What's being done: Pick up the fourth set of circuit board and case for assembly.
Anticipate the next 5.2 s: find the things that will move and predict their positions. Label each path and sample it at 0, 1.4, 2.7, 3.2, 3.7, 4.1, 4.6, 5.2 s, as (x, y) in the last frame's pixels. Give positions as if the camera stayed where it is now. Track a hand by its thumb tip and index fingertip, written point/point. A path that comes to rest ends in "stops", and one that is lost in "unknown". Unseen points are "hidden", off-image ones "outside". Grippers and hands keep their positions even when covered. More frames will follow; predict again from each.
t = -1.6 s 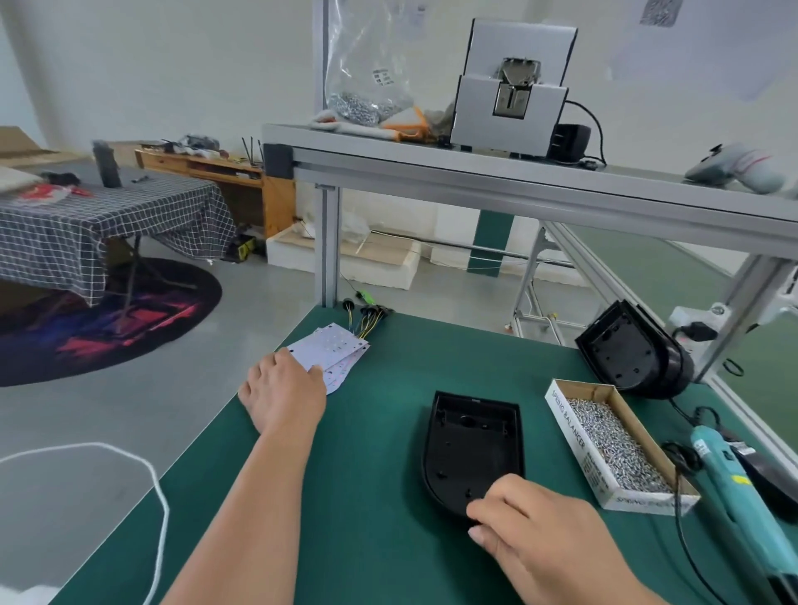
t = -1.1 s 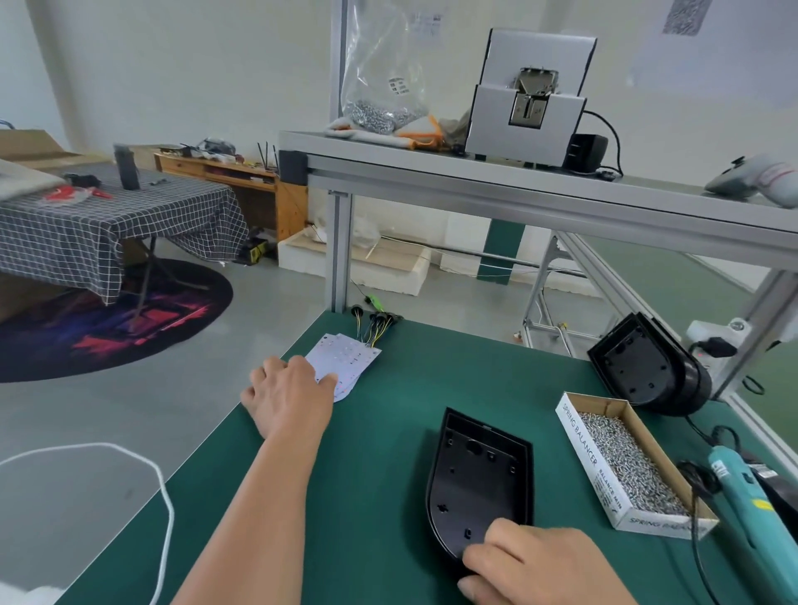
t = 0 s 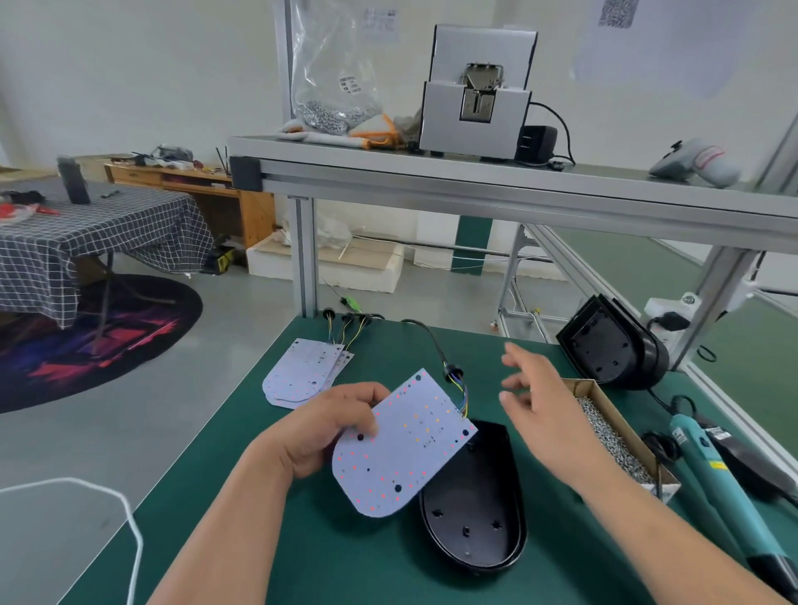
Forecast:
black plastic case: (475, 501) (475, 501) (475, 501) (475, 501) (475, 501) (475, 501) (486, 495) (499, 496)
white LED circuit board with cable: (401, 443) (415, 404) (416, 406) (425, 411) stops
left hand: (372, 436)/(395, 421) (412, 379)/(431, 380) (406, 394)/(423, 401) (415, 398)/(431, 396) (419, 396)/(435, 391) stops
right hand: (505, 398)/(499, 350) (409, 352)/(408, 371) (550, 374)/(534, 378) (525, 410)/(525, 408) (531, 411)/(534, 411) (514, 409)/(516, 415) (551, 434)/(521, 426) (512, 414)/(500, 401)

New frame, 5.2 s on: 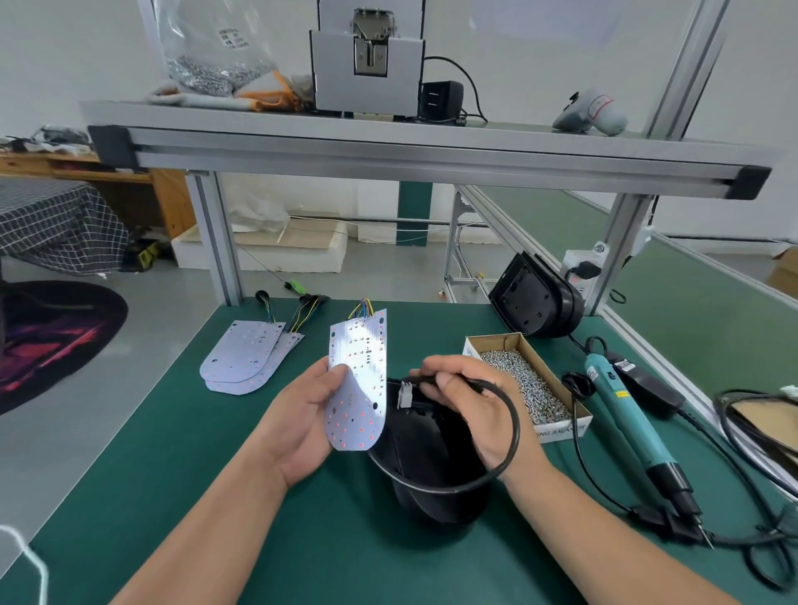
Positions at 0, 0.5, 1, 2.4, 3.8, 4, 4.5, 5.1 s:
black plastic case: (433, 455) (433, 453) (432, 451) (454, 438) (503, 354) (486, 373) (442, 392) (428, 454)
white LED circuit board with cable: (358, 380) (355, 378) (356, 379) (403, 397) (343, 380) (343, 366) (388, 373) (418, 388)
left hand: (346, 368)/(366, 359) (345, 368)/(364, 358) (344, 368)/(365, 354) (388, 379)/(400, 363) (323, 366)/(340, 363) (323, 358)/(340, 352) (362, 371)/(375, 368) (398, 379)/(411, 375)
right hand: (439, 376)/(425, 365) (447, 400)/(429, 395) (462, 396)/(432, 393) (435, 412)/(433, 414) (531, 339)/(518, 335) (512, 348)/(499, 324) (444, 388)/(434, 368) (463, 346)/(426, 344)

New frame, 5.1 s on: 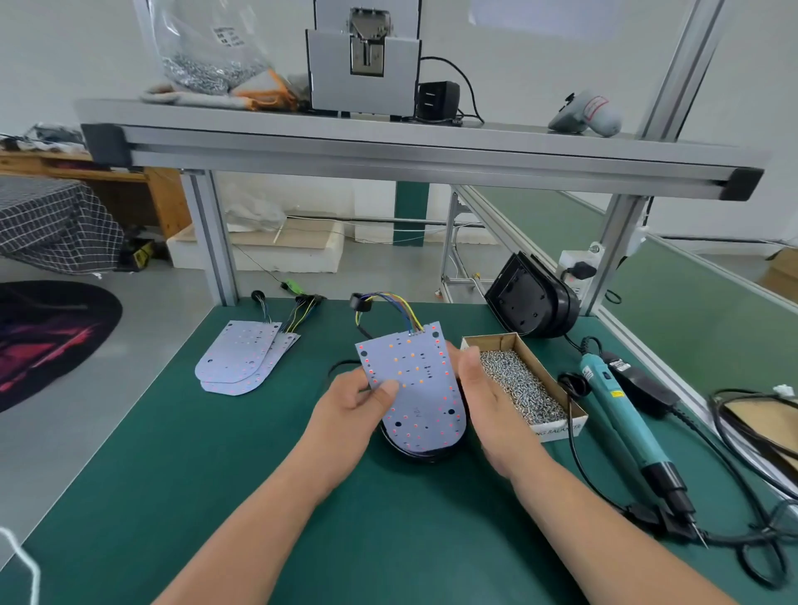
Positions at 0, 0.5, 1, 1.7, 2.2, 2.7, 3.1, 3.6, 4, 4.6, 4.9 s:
black plastic case: (424, 454) (403, 403) (406, 417) (454, 378) (425, 418) (399, 415) (367, 373) (377, 388) (371, 392) (370, 393) (364, 401)
white LED circuit board with cable: (414, 388) (454, 355) (461, 346) (493, 351) (468, 375) (452, 392) (440, 404) (427, 408) (435, 439) (430, 435) (415, 432)
left hand: (394, 378)/(407, 375) (358, 396)/(373, 357) (381, 403)/(389, 359) (352, 352)/(341, 390) (342, 349)/(338, 340) (366, 405)/(381, 399) (332, 384)/(355, 374) (343, 374)/(362, 376) (340, 376)/(361, 377) (340, 372)/(362, 341) (340, 360)/(368, 341)
right hand: (460, 345)/(423, 343) (456, 363)/(439, 355) (468, 355)/(439, 346) (497, 349)/(484, 332) (482, 367)/(469, 355) (460, 392)/(440, 384) (457, 399)/(438, 347) (398, 357)/(402, 329) (353, 346)/(363, 333) (362, 349)/(356, 335) (357, 345)/(353, 340)

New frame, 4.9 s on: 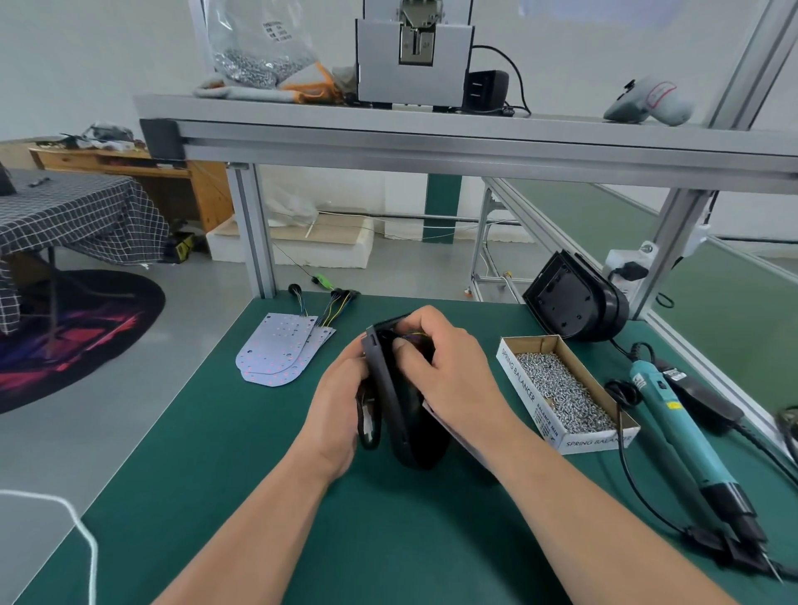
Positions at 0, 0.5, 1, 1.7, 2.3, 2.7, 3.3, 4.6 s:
black plastic case: (403, 399) (406, 398) (408, 400) (411, 400) (417, 402) (413, 400) (402, 397) (465, 365)
white LED circuit board with cable: (456, 434) (455, 430) (457, 437) (457, 435) (468, 429) (467, 432) (464, 420) (513, 407)
left hand: (380, 356)/(407, 338) (373, 334)/(404, 337) (373, 333)/(398, 337) (381, 344)/(393, 335) (392, 350)/(400, 328) (389, 355)/(398, 334) (371, 342)/(396, 346) (413, 376)/(395, 344)
right hand: (398, 342)/(394, 336) (392, 346)/(389, 327) (400, 342)/(392, 332) (397, 342)/(403, 335) (402, 345)/(392, 348) (406, 354)/(377, 353) (449, 329)/(436, 352) (527, 356)/(535, 388)

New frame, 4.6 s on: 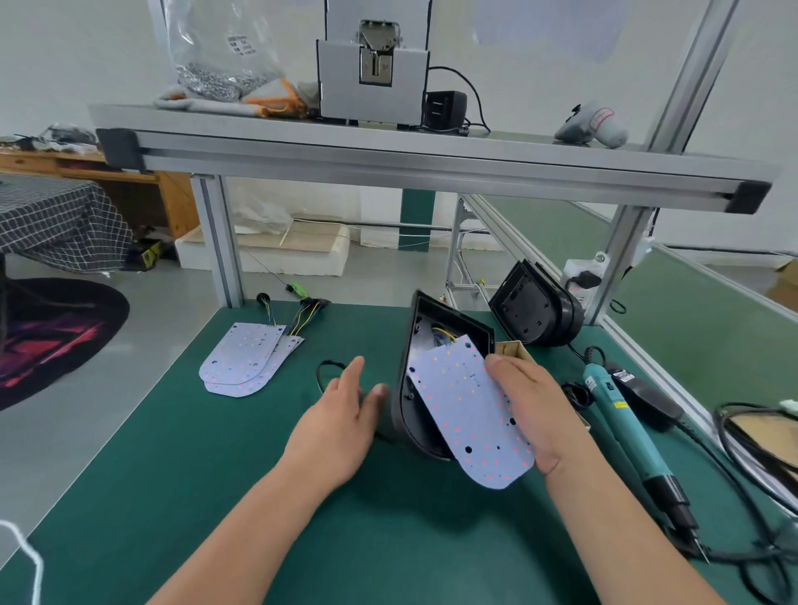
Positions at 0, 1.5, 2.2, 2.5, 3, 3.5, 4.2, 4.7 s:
black plastic case: (426, 372) (425, 383) (401, 391) (390, 409) (384, 411) (398, 405) stops
white LED circuit board with cable: (471, 412) (464, 423) (440, 430) (430, 442) (432, 428) (407, 411) (404, 404) (402, 406)
left hand: (376, 384)/(361, 352) (301, 390)/(298, 384) (375, 449)/(371, 452) (357, 363)/(392, 394) (363, 372)/(352, 413) (392, 399)/(379, 391) (397, 396)/(383, 392) (386, 397)/(376, 384)
right hand: (485, 361)/(492, 392) (477, 369)/(493, 400) (458, 378)/(462, 410) (448, 384)/(466, 416) (448, 388)/(443, 367) (443, 384)/(435, 368) (436, 376)/(436, 371) (418, 391)/(423, 382)

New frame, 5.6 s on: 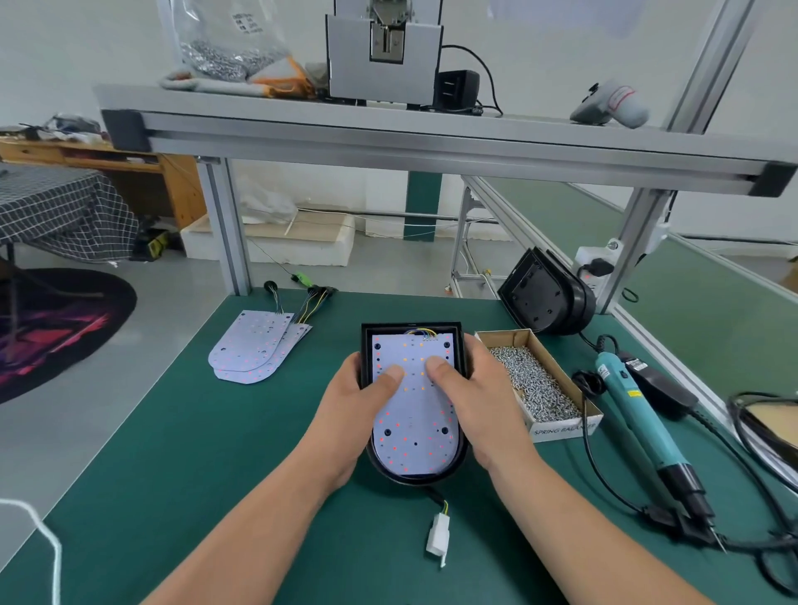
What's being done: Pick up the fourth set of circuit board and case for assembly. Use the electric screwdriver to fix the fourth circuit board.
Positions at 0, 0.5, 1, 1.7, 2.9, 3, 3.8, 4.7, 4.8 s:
black plastic case: (414, 403) (409, 396) (419, 412) (422, 423) (418, 451) (423, 453) (439, 451) stops
white LED circuit board with cable: (415, 403) (412, 398) (422, 414) (425, 426) (417, 454) (422, 455) (438, 453) stops
teal electric screwdriver: (648, 430) (648, 430) (648, 430) (648, 430) (648, 430) (648, 430) (656, 432) (650, 386) (653, 388)
left hand: (398, 373)/(396, 365) (394, 369)/(399, 365) (408, 376)/(419, 372) (407, 376)/(416, 377) (407, 407)/(388, 388) (407, 407)/(386, 375) (418, 393)/(392, 348) (545, 402)/(531, 404) (536, 400)/(536, 405)
right hand: (433, 358)/(430, 344) (440, 360)/(419, 337) (424, 366)/(412, 370) (452, 366)/(447, 379) (488, 375)/(464, 353) (501, 360)/(476, 346) (624, 431)/(645, 440) (630, 372)/(614, 372) (634, 373)/(618, 373)

